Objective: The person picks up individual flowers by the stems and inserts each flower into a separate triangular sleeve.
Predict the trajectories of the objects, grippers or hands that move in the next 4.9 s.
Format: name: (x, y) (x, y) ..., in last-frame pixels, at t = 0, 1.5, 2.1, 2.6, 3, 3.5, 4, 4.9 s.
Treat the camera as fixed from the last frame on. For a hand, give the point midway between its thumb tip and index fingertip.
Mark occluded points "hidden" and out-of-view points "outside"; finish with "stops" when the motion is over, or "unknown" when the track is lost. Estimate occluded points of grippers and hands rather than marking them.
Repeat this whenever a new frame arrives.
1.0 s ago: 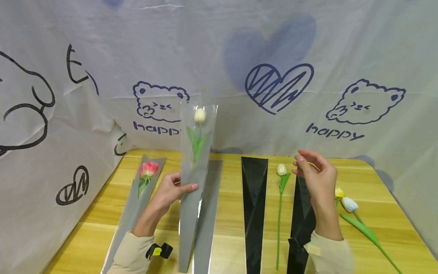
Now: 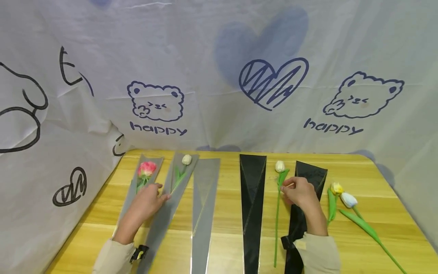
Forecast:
gray triangular sleeve: (203, 211) (208, 200) (213, 202) (217, 202) (220, 199) (225, 202) stops
white tulip: (279, 199) (279, 195) (277, 179) (270, 167) (265, 166) (276, 156) (289, 148) (276, 143)
left hand: (170, 188) (220, 174) (219, 177) (220, 175) (220, 172) (224, 171) (228, 177) (233, 177)
right hand: (278, 185) (277, 191) (272, 172) (266, 162) (263, 161) (274, 151) (285, 144) (269, 147)

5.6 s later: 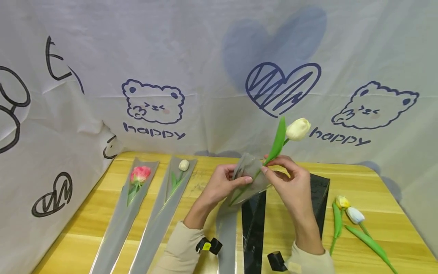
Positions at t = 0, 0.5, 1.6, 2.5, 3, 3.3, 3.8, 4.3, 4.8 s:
gray triangular sleeve: (229, 207) (220, 209) (219, 213) (223, 212) (228, 211) (228, 212) (228, 206) (230, 201) (235, 195)
white tulip: (266, 165) (262, 172) (263, 174) (256, 181) (264, 174) (260, 177) (253, 168) (243, 161) (246, 162)
left hand: (248, 175) (248, 176) (246, 183) (250, 176) (253, 197) (255, 194) (252, 187) (246, 178) (229, 164)
right hand: (260, 166) (255, 174) (278, 157) (264, 165) (273, 164) (270, 166) (262, 157) (269, 134) (261, 150)

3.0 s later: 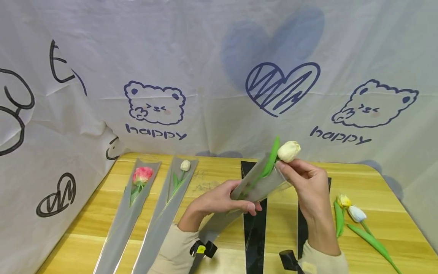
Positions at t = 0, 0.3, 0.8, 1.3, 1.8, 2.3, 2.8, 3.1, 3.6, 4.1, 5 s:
gray triangular sleeve: (229, 210) (231, 210) (225, 203) (203, 210) (216, 203) (214, 208) (217, 219) (216, 214) hidden (237, 206) (209, 225)
white tulip: (265, 173) (261, 176) (252, 166) (236, 162) (242, 162) (243, 162) (243, 159) (244, 158) (241, 166) (252, 160) (216, 191)
left hand: (254, 196) (256, 193) (253, 186) (247, 177) (230, 163) (225, 163) (224, 159) (223, 154) (222, 157) (242, 183) (211, 199)
right hand: (274, 162) (270, 164) (262, 156) (269, 132) (261, 149) (260, 154) (263, 154) (267, 150) (266, 151) (274, 148) (333, 175)

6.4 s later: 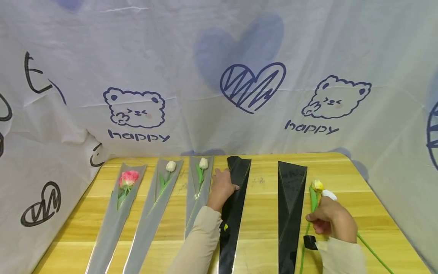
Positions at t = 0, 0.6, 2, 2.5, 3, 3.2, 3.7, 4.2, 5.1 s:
black triangular sleeve: (232, 212) (221, 207) (222, 208) (222, 202) (218, 206) (216, 207) (213, 207) stops
yellow tulip: (312, 214) (312, 209) (291, 148) (283, 148) (288, 146) (296, 141) (283, 140) (258, 146) (241, 160)
left hand: (232, 178) (227, 175) (225, 176) (223, 172) (227, 178) (228, 179) (231, 182) (231, 179) (234, 177)
right hand: (303, 215) (306, 205) (284, 154) (278, 154) (284, 148) (290, 144) (278, 145) (255, 152) (239, 166)

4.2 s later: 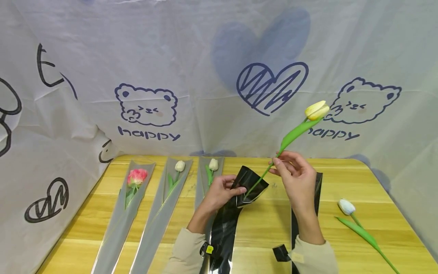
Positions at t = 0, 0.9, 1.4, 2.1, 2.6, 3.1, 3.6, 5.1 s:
black triangular sleeve: (227, 215) (228, 214) (224, 214) (222, 214) (225, 213) (232, 211) (236, 209) (237, 202)
yellow tulip: (280, 153) (260, 166) (259, 171) (266, 172) (263, 174) (257, 180) (257, 182) (250, 171)
left hand: (243, 183) (247, 181) (246, 183) (246, 187) (246, 185) (251, 180) (255, 184) (248, 181)
right hand: (271, 156) (253, 170) (254, 172) (277, 156) (272, 160) (263, 168) (266, 168) (278, 160)

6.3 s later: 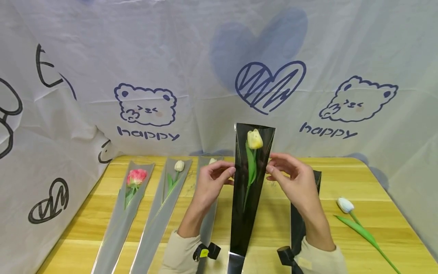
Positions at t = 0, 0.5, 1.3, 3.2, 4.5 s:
black triangular sleeve: (246, 192) (249, 189) (253, 195) (241, 200) (241, 200)
yellow tulip: (251, 171) (251, 170) (253, 171) (234, 184) (234, 184)
black triangular sleeve: (298, 218) (298, 218) (298, 218) (305, 223) (256, 219)
pale blue tulip: (362, 231) (362, 231) (362, 231) (362, 231) (357, 213)
left hand: (233, 167) (232, 165) (247, 181) (293, 202) (253, 186)
right hand: (264, 161) (267, 157) (273, 156) (349, 216) (342, 192)

